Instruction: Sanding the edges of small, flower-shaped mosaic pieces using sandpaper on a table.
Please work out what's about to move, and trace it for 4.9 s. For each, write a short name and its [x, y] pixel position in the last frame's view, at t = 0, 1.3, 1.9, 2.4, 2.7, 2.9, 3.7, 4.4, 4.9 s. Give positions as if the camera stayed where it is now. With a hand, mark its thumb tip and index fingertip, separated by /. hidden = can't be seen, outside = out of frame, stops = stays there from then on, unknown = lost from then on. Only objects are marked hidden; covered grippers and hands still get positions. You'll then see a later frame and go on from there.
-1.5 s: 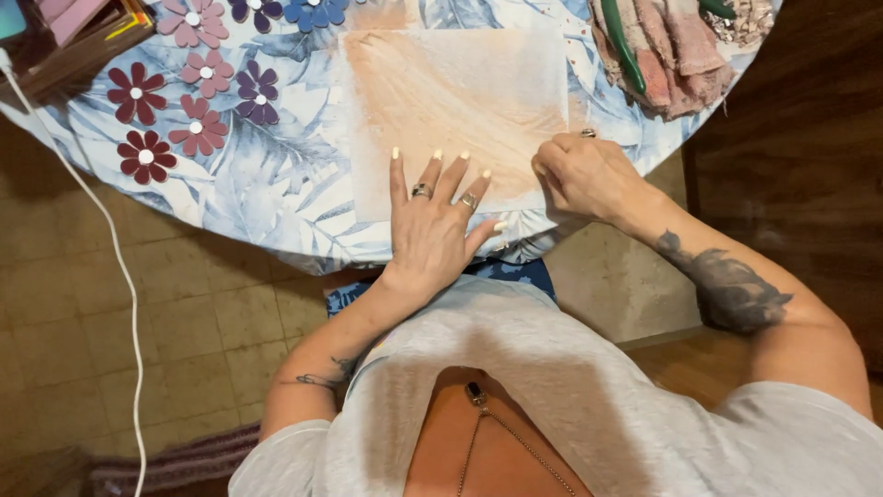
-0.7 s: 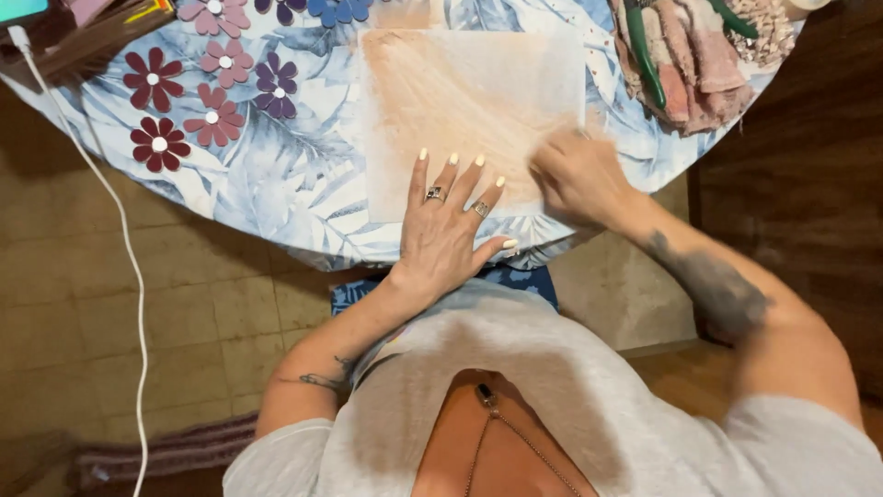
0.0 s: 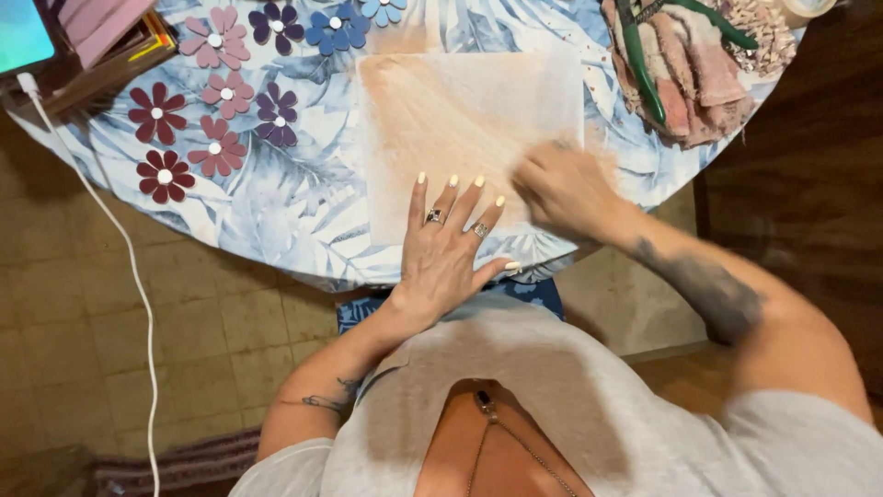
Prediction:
left hand: [512, 261]/[500, 204] [515, 192]/[515, 162] [508, 196]/[509, 174] [514, 199]/[508, 178] [515, 200]/[507, 178] [500, 226]/[492, 180] [497, 237]/[484, 191] [527, 192]/[522, 175] [495, 235]/[480, 191]
right hand: [518, 185]/[527, 186] [515, 165]/[512, 190] [495, 175]/[508, 195] [506, 166]/[510, 200] [509, 182]/[514, 198] [556, 206]/[566, 200] [598, 188]/[592, 188] [526, 173]/[525, 194] [556, 186]/[568, 188]

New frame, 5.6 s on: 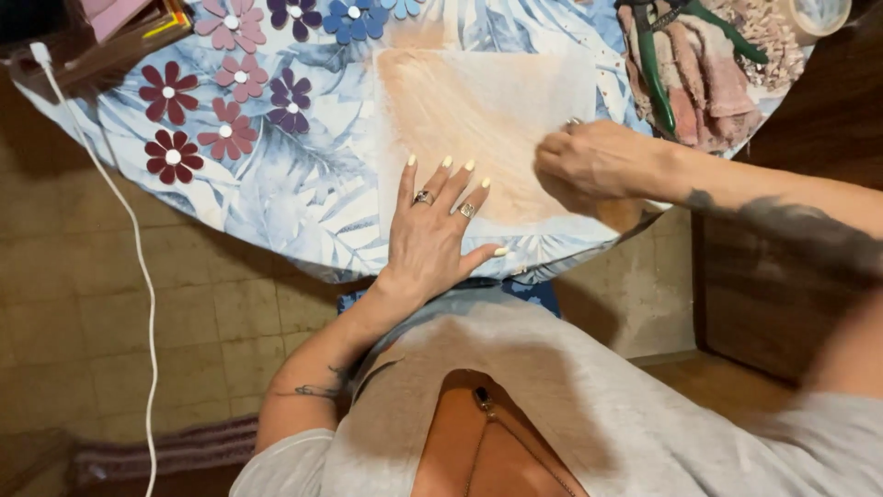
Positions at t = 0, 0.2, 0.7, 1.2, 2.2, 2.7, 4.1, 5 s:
left hand: [503, 248]/[486, 188] [504, 250]/[487, 186] [501, 232]/[488, 185] [525, 187]/[525, 167] [503, 232]/[489, 187] [504, 243]/[489, 187] [510, 156]/[515, 185] [491, 225]/[488, 193]
right hand: [555, 182]/[553, 175] [444, 117]/[458, 112] [606, 162]/[604, 159] [532, 170]/[544, 185] [470, 146]/[482, 146] [563, 198]/[578, 196] [518, 176]/[512, 203] [575, 186]/[582, 189]

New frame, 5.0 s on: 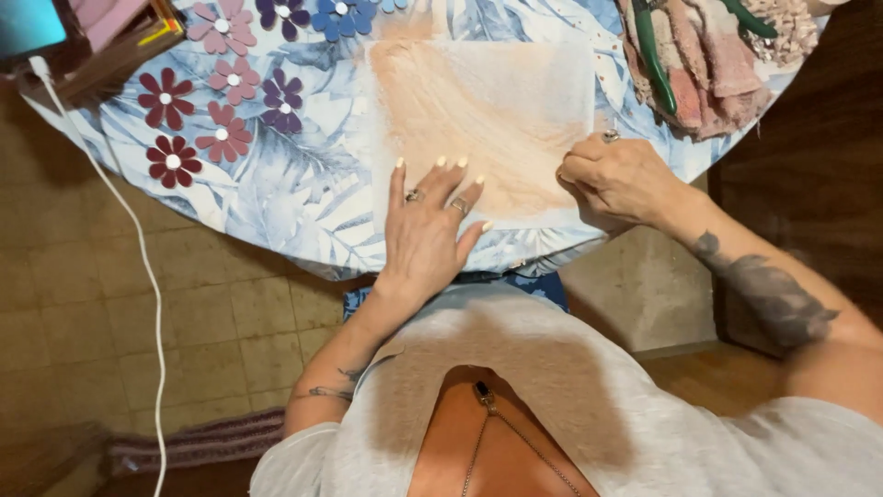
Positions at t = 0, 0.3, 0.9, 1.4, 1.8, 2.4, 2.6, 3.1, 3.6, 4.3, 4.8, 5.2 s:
small purple petal-shaped mosaic piece: hidden hidden hidden hidden [504, 145] [508, 165] hidden hidden hidden [510, 172] hidden hidden
left hand: [483, 221]/[480, 189] [483, 230]/[479, 186] [480, 234]/[474, 189] [490, 240]/[476, 190] [466, 184]/[472, 141] [503, 175]/[504, 160] [506, 203]/[497, 169] [499, 226]/[491, 181] [493, 202]/[486, 158] [505, 189]/[501, 174] [490, 227]/[481, 181] [493, 228]/[482, 182]
right hand: [570, 178]/[577, 182] [415, 61]/[434, 74] [471, 133]/[495, 145] [583, 173]/[591, 173] [511, 145]/[522, 161] [508, 159]/[525, 174] [567, 178]/[577, 173] [407, 47]/[426, 48] [540, 141]/[538, 138] [511, 165]/[527, 179] [415, 76]/[434, 93] [567, 177]/[577, 176]

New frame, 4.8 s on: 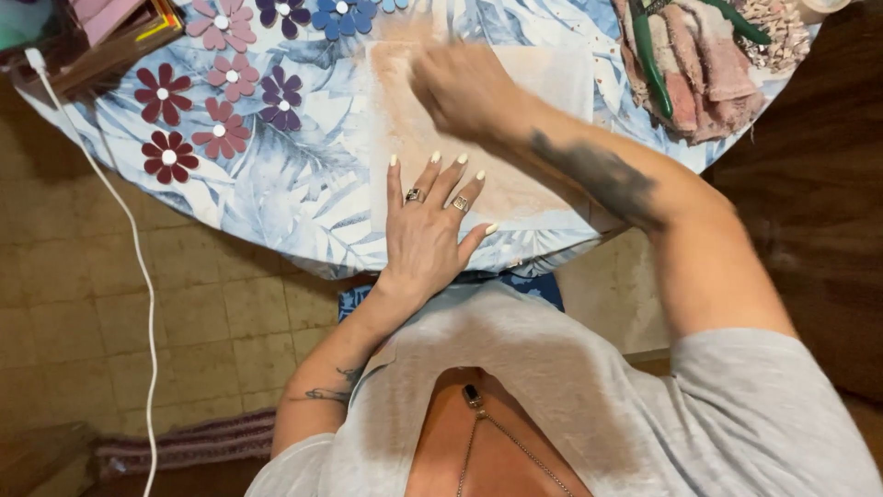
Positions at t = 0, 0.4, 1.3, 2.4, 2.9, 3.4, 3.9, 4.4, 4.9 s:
left hand: [488, 225]/[480, 178] [492, 226]/[481, 179] [499, 209]/[494, 162] [517, 192]/[518, 145] [520, 183]/[529, 164] [515, 182]/[522, 161] [520, 194]/[520, 161] [516, 188]/[513, 163] [510, 224]/[497, 178]
right hand: [415, 73]/[434, 90] [566, 176]/[577, 174] [559, 171]/[571, 171] [527, 163]/[524, 182] [500, 163]/[521, 183] [523, 150]/[509, 179] [520, 174]/[513, 190] [523, 166]/[518, 191] [565, 178]/[572, 184]

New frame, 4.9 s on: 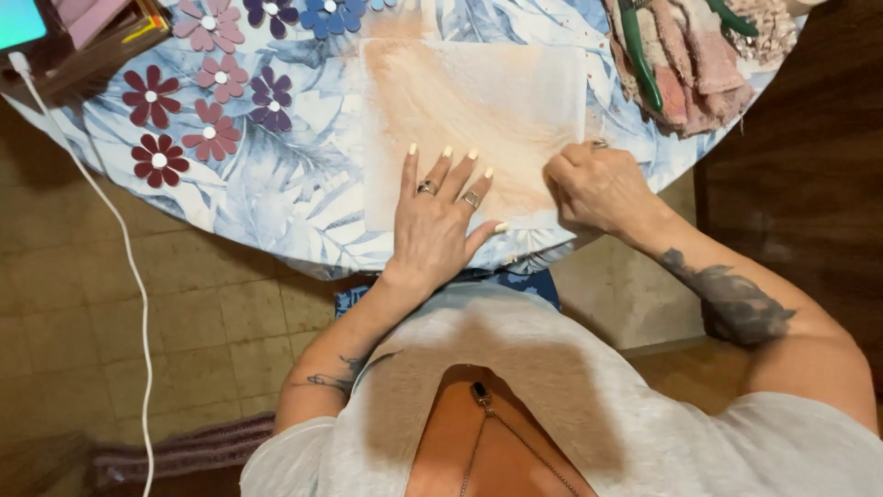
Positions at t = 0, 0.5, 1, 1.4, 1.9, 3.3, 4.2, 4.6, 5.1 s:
left hand: [503, 222]/[489, 176] [505, 228]/[489, 177] [513, 193]/[507, 140] [508, 187]/[511, 160] [507, 193]/[510, 170] [496, 192]/[500, 166] [499, 200]/[499, 179] [502, 204]/[503, 177] [497, 194]/[502, 182]
right hand: [557, 175]/[563, 181] [493, 144]/[501, 140] [510, 166]/[504, 184] [497, 183]/[511, 187] [511, 155]/[520, 195] [497, 201]/[499, 208] [515, 183]/[508, 198] stops

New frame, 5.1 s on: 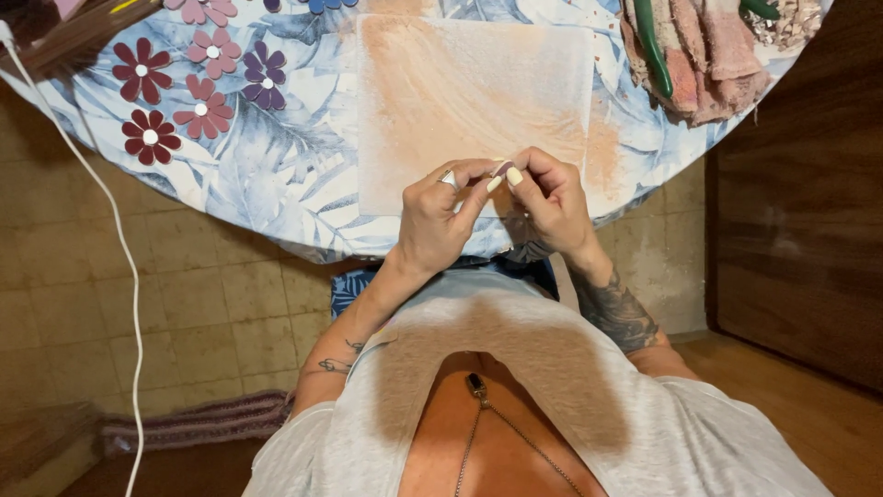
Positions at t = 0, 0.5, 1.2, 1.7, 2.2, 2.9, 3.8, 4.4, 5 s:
small purple petal-shaped mosaic piece: [504, 170] hidden hidden hidden [486, 117] [491, 120] [497, 135] [500, 144] hidden
left hand: [494, 178]/[499, 165] [472, 179]/[475, 175] [485, 205]/[471, 161] [484, 209]/[471, 162] [465, 147]/[473, 105] [479, 135]/[491, 111] [477, 152]/[487, 132] [491, 162]/[497, 132] [498, 198]/[485, 147]
right hand: [508, 171]/[502, 183] [491, 176]/[498, 178] [540, 88]/[541, 85] [477, 82]/[486, 79] [495, 108]/[509, 141] [514, 113]/[494, 140] [504, 127]/[503, 151] [497, 139]/[506, 157] [435, 35]/[447, 42]

